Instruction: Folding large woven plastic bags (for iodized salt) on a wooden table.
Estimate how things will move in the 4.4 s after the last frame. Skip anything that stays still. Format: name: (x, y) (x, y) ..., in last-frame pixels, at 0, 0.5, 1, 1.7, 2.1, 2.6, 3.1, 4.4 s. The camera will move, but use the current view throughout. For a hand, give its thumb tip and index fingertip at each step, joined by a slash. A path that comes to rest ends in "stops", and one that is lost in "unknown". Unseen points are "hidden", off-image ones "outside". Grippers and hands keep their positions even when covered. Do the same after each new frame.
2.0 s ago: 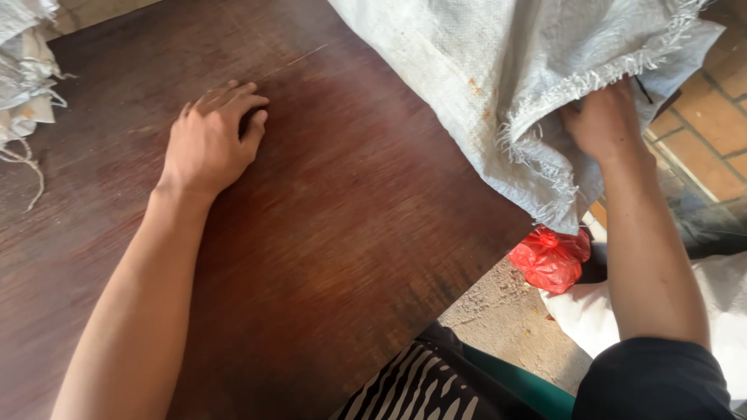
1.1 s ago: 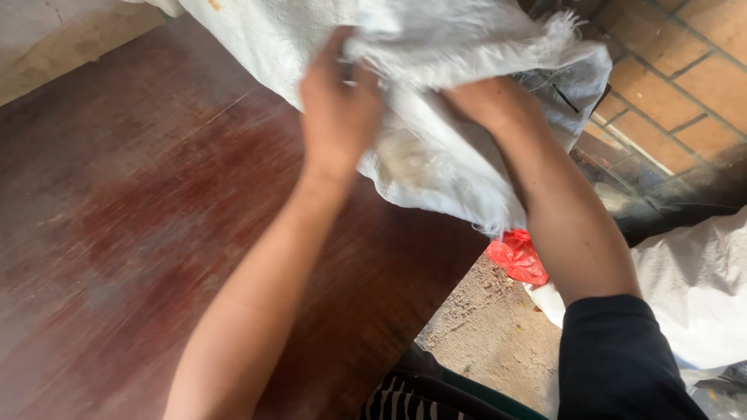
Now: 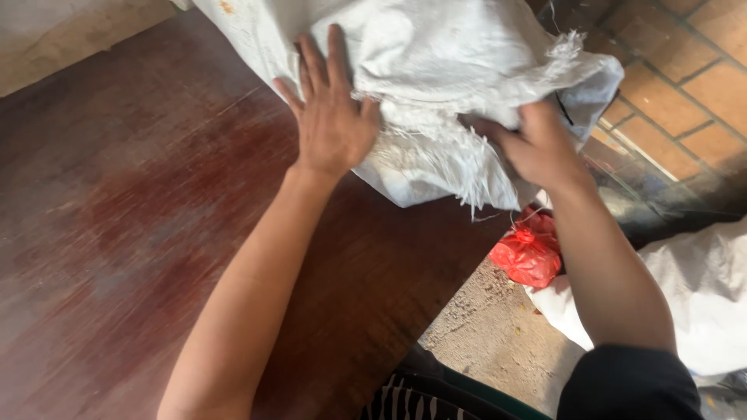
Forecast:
woven sack with green and red stripes: hidden (606, 172) (618, 194) (37, 333) (50, 327) outside outside outside
large frayed white sack with orange stains: (420, 70) (422, 70) (430, 79) (409, 80) stops
left hand: (378, 91)/(327, 21) (380, 135)/(337, 58) (364, 189)/(302, 76) outside/(27, 372) outside/(10, 381) outside outside outside
right hand: (482, 125)/(487, 95) (695, 200)/(690, 189) (594, 263)/(604, 216) (142, 341)/(110, 322) (149, 235)/(138, 226) (134, 367)/(98, 329) (156, 363)/(128, 320) (167, 373)/(125, 322)

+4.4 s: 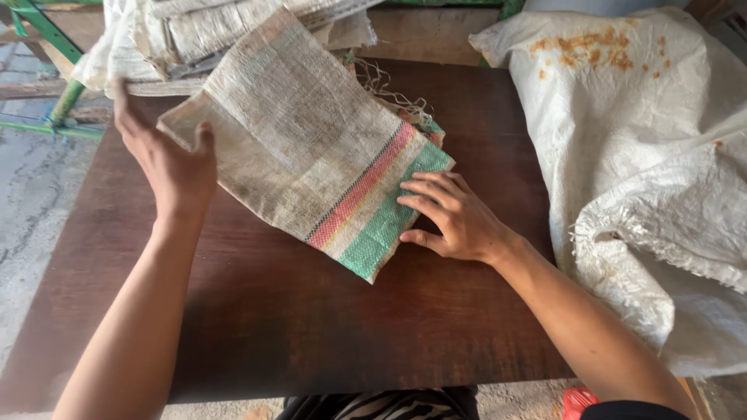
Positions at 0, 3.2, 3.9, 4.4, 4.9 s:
large frayed white sack with orange stains: (642, 187) (642, 187) (642, 187) (669, 184) (670, 186)
right hand: (401, 242)/(401, 199) (403, 257)/(413, 244) (620, 309)/(623, 295) outside (640, 212)/(657, 192)

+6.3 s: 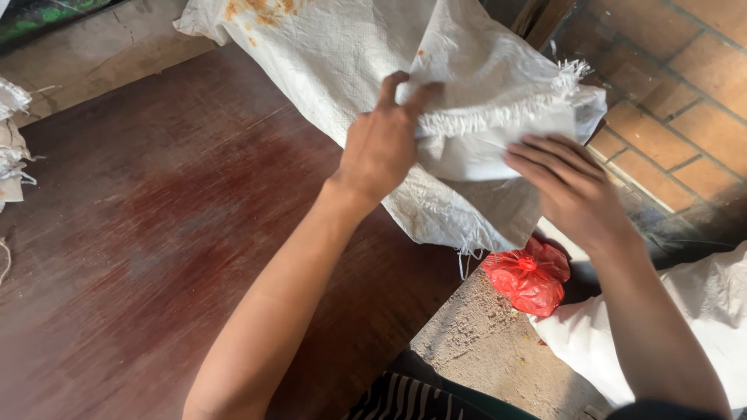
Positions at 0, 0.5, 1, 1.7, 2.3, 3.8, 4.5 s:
white salt bag with gear logo: (496, 149) (614, 140) (447, 196) (190, 281) (180, 285) (162, 277) (37, 315)
large frayed white sack with orange stains: (432, 99) (402, 99) (389, 117) stops
left hand: (399, 127)/(431, 77) (382, 156)/(400, 127) (412, 111)/(369, 46) (103, 268)/(59, 246) (124, 283)/(57, 241) (201, 368)/(165, 302) outside
right hand: (532, 170)/(502, 158) (715, 143)/(704, 133) unknown

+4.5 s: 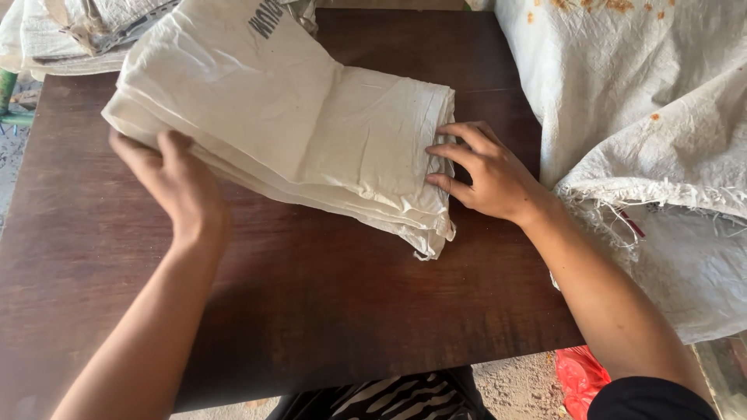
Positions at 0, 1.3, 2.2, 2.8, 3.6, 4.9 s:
white salt bag with gear logo: (303, 140) (373, 163) (342, 149) (301, 135) (337, 145) (348, 153)
left hand: (181, 133)/(132, 107) (241, 166)/(256, 109) (207, 106)/(197, 138) (168, 114)/(137, 96) (232, 145)/(205, 146) (188, 124)/(170, 105)
right hand: (427, 185)/(429, 154) (465, 149)/(465, 144) (535, 104)/(527, 91) (455, 153)/(470, 102) (463, 162)/(469, 128) (489, 138)/(501, 105)

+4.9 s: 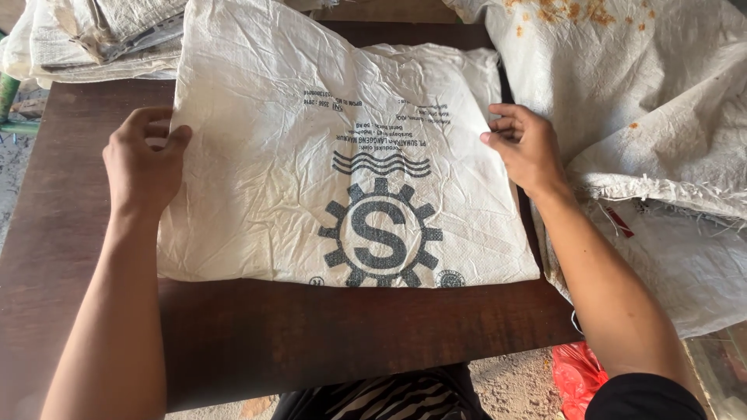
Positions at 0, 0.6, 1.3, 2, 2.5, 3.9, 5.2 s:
white salt bag with gear logo: (344, 157) (343, 156) (343, 152) (342, 155) (343, 147) (343, 149) (326, 160)
left hand: (189, 130)/(171, 111) (182, 139)/(169, 137) (181, 138)/(168, 135) (182, 141)/(169, 137) (181, 141)/(167, 137) (182, 142)/(170, 137) (141, 108)/(169, 113)
right hand: (480, 142)/(491, 111) (485, 136)/(493, 129) (481, 137)/(495, 133) (486, 131)/(497, 135) (506, 116)/(513, 119) (488, 126)/(512, 107) (474, 141)/(491, 111)

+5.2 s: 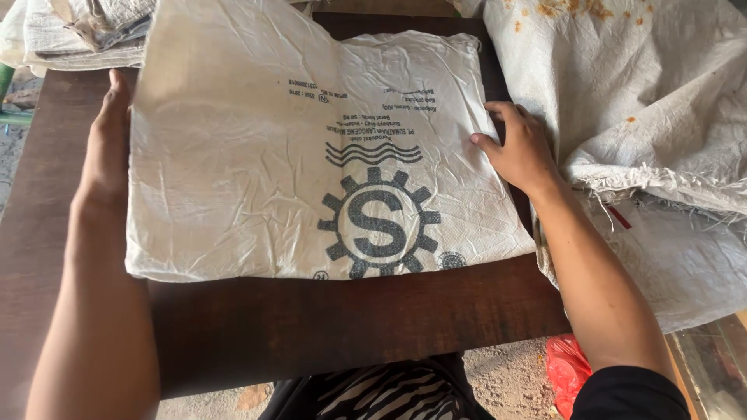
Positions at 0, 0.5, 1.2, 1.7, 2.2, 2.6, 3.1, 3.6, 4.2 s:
white salt bag with gear logo: (327, 152) (351, 166) (394, 175) (412, 154) (410, 142) (410, 142) (411, 143) (413, 147) (421, 154)
left hand: (139, 94)/(166, 100) (253, 150)/(273, 115) (355, 201)/(360, 166) (339, 186)/(323, 136) (346, 193)/(331, 147) (346, 194)/(332, 147) (346, 192)/(330, 146) (347, 196)/(332, 150) (275, 341)/(294, 275)
right hand: (474, 136)/(492, 106) (459, 144)/(471, 114) (451, 147)/(465, 115) (469, 130)/(488, 93) (474, 127)/(497, 94) (471, 131)/(492, 97) (471, 132)/(489, 100) (473, 138)/(491, 108) (475, 139)/(495, 109)

